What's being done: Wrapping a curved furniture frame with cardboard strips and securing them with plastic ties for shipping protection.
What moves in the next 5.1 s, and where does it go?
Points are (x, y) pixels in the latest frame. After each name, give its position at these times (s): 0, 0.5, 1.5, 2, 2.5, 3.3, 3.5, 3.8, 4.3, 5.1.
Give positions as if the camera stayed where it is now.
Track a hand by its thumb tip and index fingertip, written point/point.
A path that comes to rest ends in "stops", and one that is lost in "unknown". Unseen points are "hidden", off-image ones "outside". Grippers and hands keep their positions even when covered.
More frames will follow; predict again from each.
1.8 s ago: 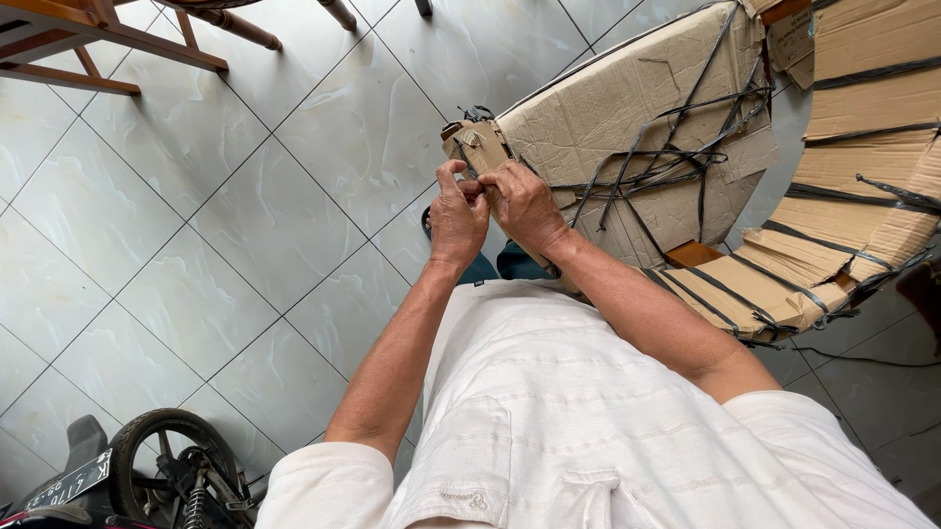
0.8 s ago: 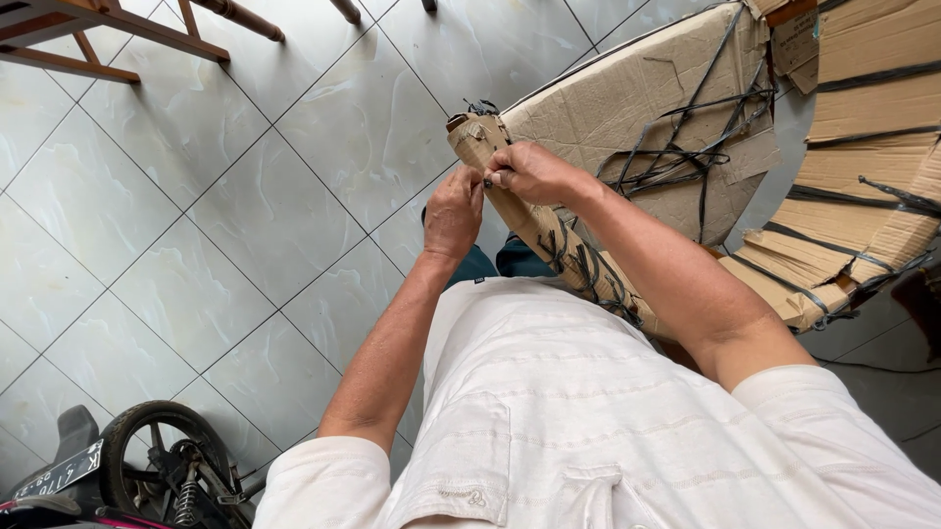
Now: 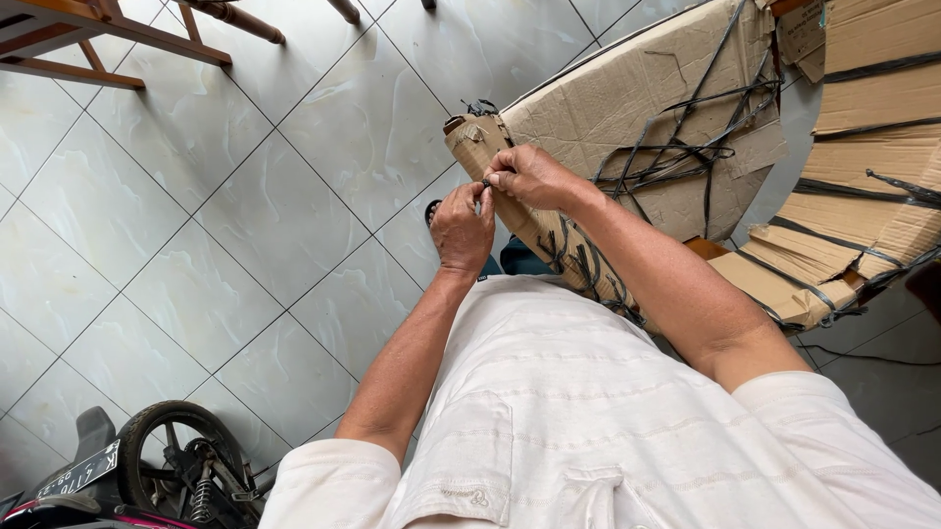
black plastic tie: (487, 184) (491, 183) (504, 173) stops
black plastic tie: hidden hidden (645, 169) (603, 173) (648, 129) (587, 181) (573, 167) (606, 167) (612, 155) (578, 150)
left hand: (485, 189)/(483, 189) (476, 201)/(479, 204) (477, 128)/(470, 118) (473, 119)/(473, 119) (473, 116)/(470, 120) (564, 122)/(564, 140) (532, 95)/(542, 116) (524, 65)/(539, 88) (523, 59)/(555, 82) (496, 108)/(511, 104)
right hand: (492, 178)/(491, 184) (498, 168)/(506, 171) (573, 223)/(564, 222) (579, 215)/(579, 201) (623, 166)/(612, 157) (586, 211)/(567, 201) (614, 220)/(596, 214) (653, 226)/(637, 218) (674, 215)/(666, 206) (616, 170)/(601, 174)

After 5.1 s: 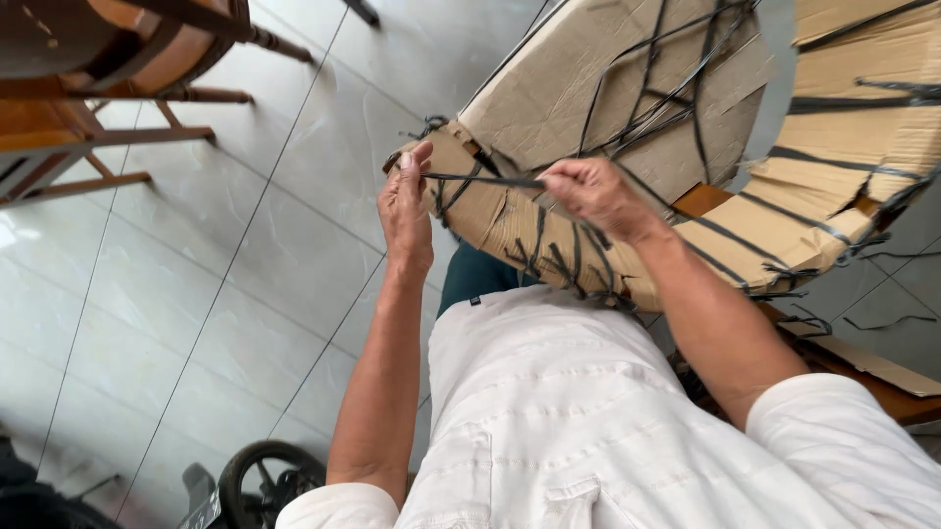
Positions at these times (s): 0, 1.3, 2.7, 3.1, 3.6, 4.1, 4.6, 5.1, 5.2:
black plastic tie: (493, 181) (491, 169) (475, 247) (456, 248) (470, 237) (474, 224) (463, 236) (458, 249) (460, 248)
left hand: (407, 158)/(427, 143) (473, 230)/(474, 244) (488, 239)/(490, 231) (462, 239)/(465, 233) (469, 231)/(473, 227) (471, 226)/(476, 225) (455, 216)/(467, 227) (442, 211)/(457, 232) (447, 216)/(458, 226)
right hand: (548, 180)/(535, 187) (498, 170)/(509, 176) (478, 245)/(486, 249) (454, 224)/(457, 236) (482, 217)/(492, 237) (501, 212)/(482, 191) (469, 234)/(458, 217) (471, 245)/(472, 245) (469, 242)/(475, 243)

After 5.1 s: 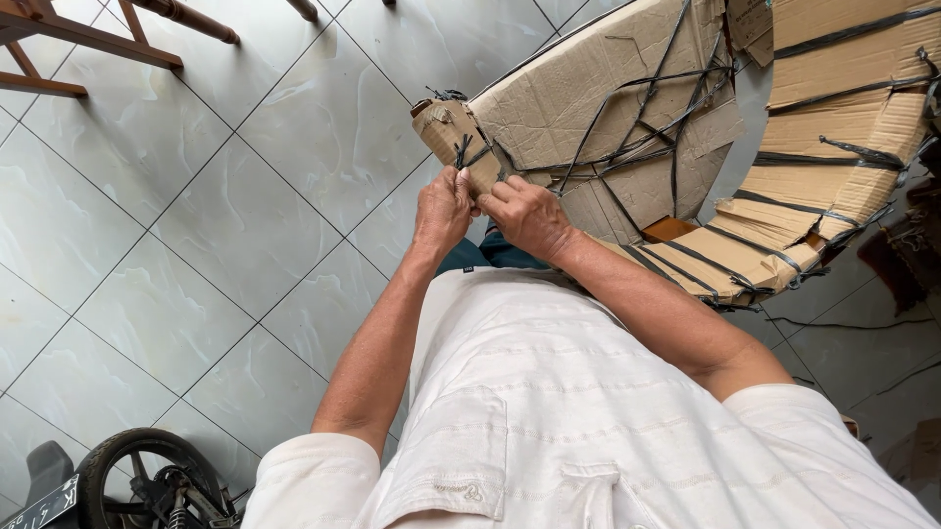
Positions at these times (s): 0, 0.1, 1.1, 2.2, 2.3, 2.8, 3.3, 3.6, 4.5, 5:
black plastic tie: (475, 201) (478, 200) (485, 198) (495, 192) (501, 186) (493, 192) (482, 183) (484, 183) (486, 177) (489, 193)
left hand: (461, 166)/(468, 193) (465, 172)/(471, 187) (481, 205)/(473, 222) (496, 191)/(498, 190) (495, 193)/(497, 192) (491, 191)/(493, 191) (478, 184)/(470, 167) (485, 200)/(463, 163) (480, 201)/(475, 164) (478, 197)/(480, 192)
right hand: (483, 205)/(485, 205) (482, 201)/(488, 204) (486, 186)/(491, 188) (503, 171)/(504, 186) (507, 159)/(502, 170) (498, 183)/(493, 187) (489, 188)/(492, 185) (489, 183)/(489, 180) (496, 189)/(499, 195) (494, 191)/(491, 198)

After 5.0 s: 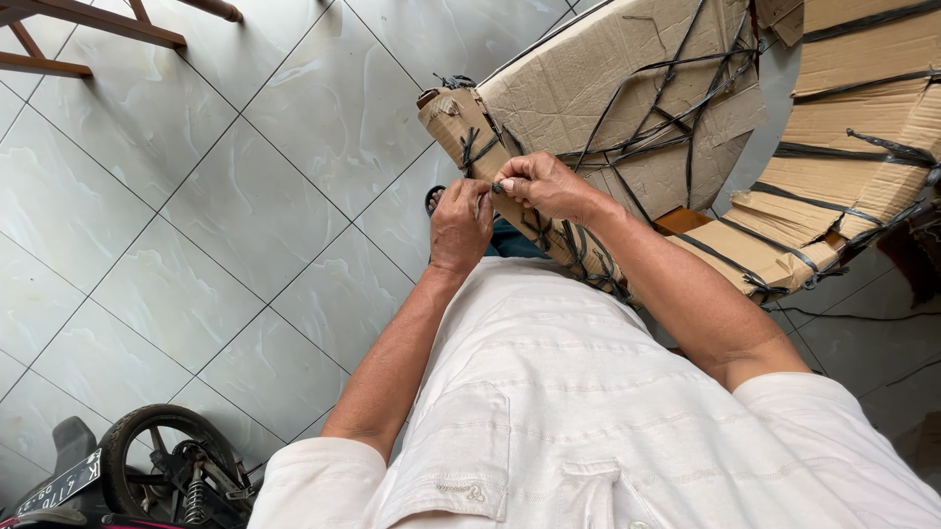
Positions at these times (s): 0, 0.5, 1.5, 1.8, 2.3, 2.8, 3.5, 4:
cardboard-wrapped curved-back chair: (662, 147) (662, 147) (662, 147) (662, 147) (662, 147) (662, 147) (641, 171) (647, 158)
left hand: (486, 192)/(487, 187) (495, 191)/(492, 189) (484, 209)/(483, 210) (469, 220)/(464, 212) (424, 291)/(414, 291) (413, 258)/(411, 254) (366, 345)/(366, 342) (370, 345)/(371, 343)
right hand: (502, 185)/(499, 191) (501, 183)/(498, 189) (508, 170)/(504, 154) (526, 166)/(525, 153) (570, 223)/(561, 206) (598, 255)/(610, 231) (629, 257)/(630, 272) (625, 253)/(626, 261)

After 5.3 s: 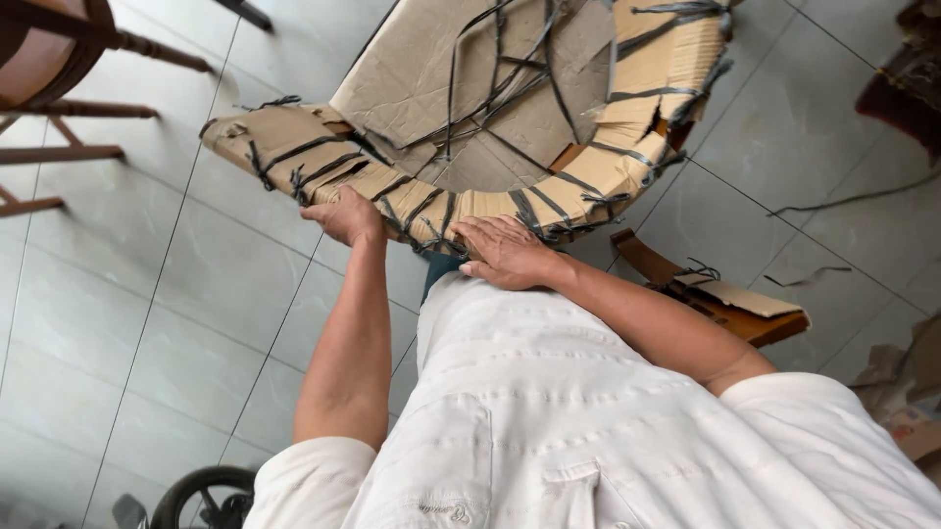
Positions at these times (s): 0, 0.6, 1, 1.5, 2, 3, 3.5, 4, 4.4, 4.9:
cardboard-wrapped curved-back chair: (500, 100) (493, 107) (490, 108) (486, 109) (492, 87) (495, 73) (499, 84) stops
black plastic tie: hidden hidden hidden hidden hidden (476, 115) (510, 144) (532, 161) (497, 191) (565, 160)
left hand: (345, 191)/(307, 206) (346, 189)/(311, 208) (347, 189)/(312, 207) (350, 188)/(309, 206) (348, 190)/(309, 208) (347, 193)/(316, 207) (347, 193)/(315, 211) (353, 188)/(299, 203) (486, 115)/(512, 125) (566, 86)/(585, 104)
right hand: (462, 270)/(453, 227) (479, 256)/(455, 224) (473, 253)/(449, 221) (478, 258)/(442, 216) (455, 168)/(440, 155) (497, 101)/(475, 91) (531, 140)/(502, 127) (556, 153)/(526, 136) (517, 202)/(489, 188) (589, 138)/(550, 125)

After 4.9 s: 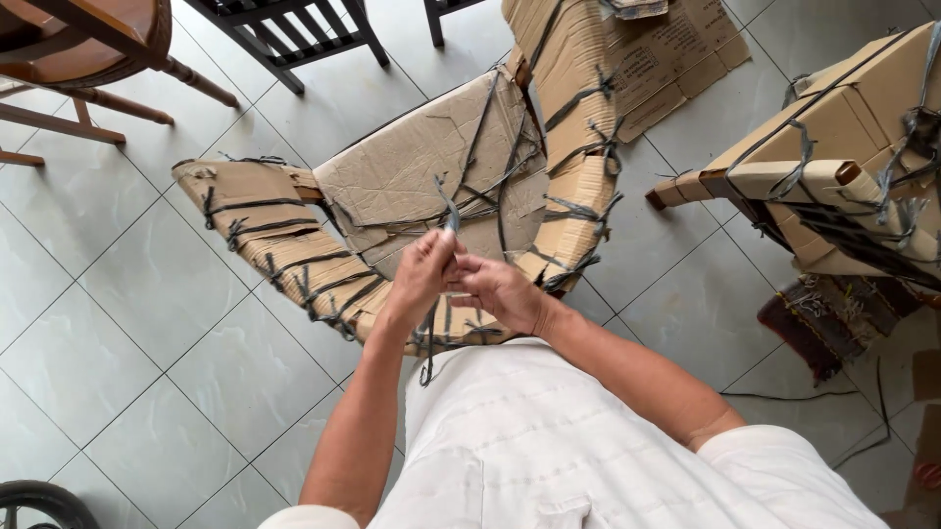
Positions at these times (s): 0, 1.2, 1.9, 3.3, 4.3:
black plastic tie: (438, 287) (454, 302) (499, 227) outside (567, 94)
left hand: (451, 234)/(464, 251) (431, 242)/(452, 262) (510, 221)/(531, 236) (624, 107)/(585, 108) (608, 72)/(567, 64)
right hand: (460, 276)/(439, 256) (486, 288)/(472, 277) (523, 228)/(498, 218) (791, 17)/(785, 10) (558, 124)/(550, 130)

